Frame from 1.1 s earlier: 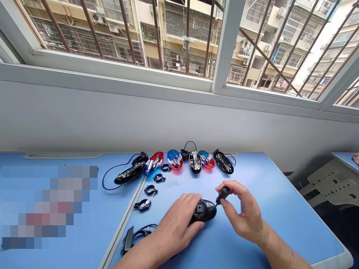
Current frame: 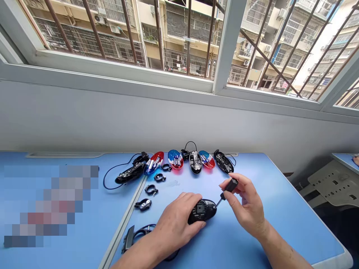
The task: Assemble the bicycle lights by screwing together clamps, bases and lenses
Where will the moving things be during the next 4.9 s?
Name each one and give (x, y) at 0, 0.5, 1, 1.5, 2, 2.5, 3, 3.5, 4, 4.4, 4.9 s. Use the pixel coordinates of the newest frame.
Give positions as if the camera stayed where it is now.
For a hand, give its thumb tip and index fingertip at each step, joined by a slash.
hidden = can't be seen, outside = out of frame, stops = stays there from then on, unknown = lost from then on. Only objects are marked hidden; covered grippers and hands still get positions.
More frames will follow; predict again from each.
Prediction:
black oval bike light base with cable: (201, 211) (198, 207) (199, 216) (202, 217) (199, 220) (198, 224) (200, 219) (199, 221) stops
black-handled screwdriver: (228, 190) (225, 189) (222, 190) (221, 191) (222, 191) (222, 191) (230, 186) (224, 196) (222, 198) (221, 199) (218, 200)
left hand: (199, 222)/(203, 207) (197, 219)/(200, 192) (182, 243)/(207, 201) (202, 253)/(199, 215) (199, 259)/(209, 202) (186, 236)/(198, 216) (202, 233)/(204, 203) (200, 232)/(204, 219) (202, 233)/(207, 218) (203, 232)/(207, 219) (201, 231)/(204, 223)
right hand: (227, 194)/(229, 177) (224, 189)/(226, 174) (223, 190)/(225, 176) (221, 191)/(223, 176) (221, 191)/(223, 176) (222, 190)/(224, 176) (230, 186)/(234, 171) (224, 199)/(227, 182) (222, 201)/(223, 184) (220, 203)/(220, 186) (222, 204)/(218, 189)

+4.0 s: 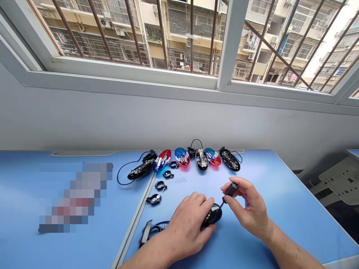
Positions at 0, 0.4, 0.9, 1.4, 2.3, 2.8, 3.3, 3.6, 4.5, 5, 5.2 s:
black-handled screwdriver: (229, 194) (228, 195) (225, 196) (227, 198) (227, 198) (227, 201) (226, 202) (227, 204) (226, 202) (228, 200) (227, 205)
left hand: (210, 227)/(215, 213) (211, 226)/(214, 214) (209, 225)/(211, 217) (209, 224)/(212, 215) (210, 224)/(212, 215) (211, 225)/(210, 218) (215, 228)/(208, 220) (214, 228)/(209, 220) (211, 226)/(209, 219) (210, 223)/(210, 217) (210, 225)/(211, 216)
right hand: (229, 197)/(230, 180) (228, 199)/(228, 182) (230, 200)/(225, 185) (227, 202)/(226, 194) (229, 201)/(225, 189) (229, 203)/(226, 196) (228, 203)/(225, 191) (229, 204)/(225, 196) (230, 203)/(225, 194) (228, 203)/(225, 194) (230, 206)/(223, 197)

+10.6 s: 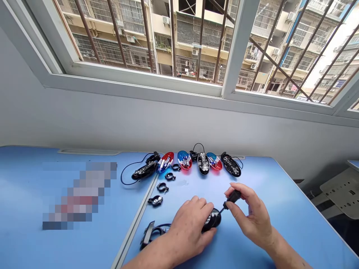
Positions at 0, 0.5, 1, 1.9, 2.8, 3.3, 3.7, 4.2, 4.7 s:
black oval bike light base with cable: (208, 221) (209, 221) (209, 222) (208, 222) (208, 221) (206, 211) (206, 209) (206, 212) (207, 212)
black-handled screwdriver: (231, 200) (227, 204) (230, 200) (230, 199) (230, 187) (225, 191) stops
left hand: (210, 229)/(210, 222) (210, 229)/(210, 221) (210, 229)/(211, 222) (210, 228)/(210, 222) (210, 227)/(212, 219) (209, 218)/(210, 205) (207, 218)/(212, 200) (202, 224)/(211, 211) (203, 221)/(214, 209)
right hand: (232, 204)/(231, 187) (231, 208)/(226, 192) (233, 204)/(230, 190) (231, 204)/(230, 190) (232, 188)/(231, 192) (229, 197)/(224, 191) (214, 227)/(206, 196) (213, 222)/(206, 200) (213, 223)/(208, 195)

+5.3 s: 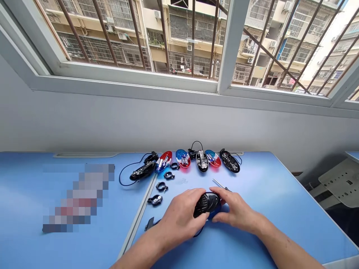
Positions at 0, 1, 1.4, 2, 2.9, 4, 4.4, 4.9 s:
black oval bike light base with cable: (205, 205) (209, 217) (209, 214) (208, 214) (210, 215) (207, 206) (209, 198) (208, 191)
red and blue oval lens: (214, 212) (210, 192) (220, 179) (256, 159) (249, 162) stops
left hand: (203, 213)/(210, 202) (207, 225)/(217, 216) (207, 224)/(218, 212) (206, 222)/(213, 213) (209, 225)/(215, 214) (207, 215)/(216, 194) (201, 182)/(203, 189) (207, 190)/(210, 191)
right hand: (213, 221)/(207, 190) (220, 200)/(215, 183) (226, 188)/(225, 171) (255, 163)/(261, 158) (248, 164)/(255, 159) (215, 199)/(210, 198) (223, 193)/(217, 187) (226, 187)/(218, 180)

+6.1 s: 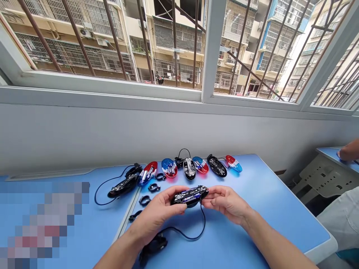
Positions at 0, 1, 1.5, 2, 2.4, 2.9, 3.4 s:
black oval bike light base with cable: (190, 197) (196, 207) (196, 206) (196, 204) (192, 194) (200, 204) (189, 191)
left hand: (188, 207)/(191, 189) (196, 215)/(199, 201) unknown
right hand: (209, 206)/(204, 195) (231, 153)/(232, 151) (228, 158)/(229, 155) (227, 153)/(226, 154) (200, 191)/(195, 193) (191, 201)/(183, 205) (189, 209)/(188, 203)

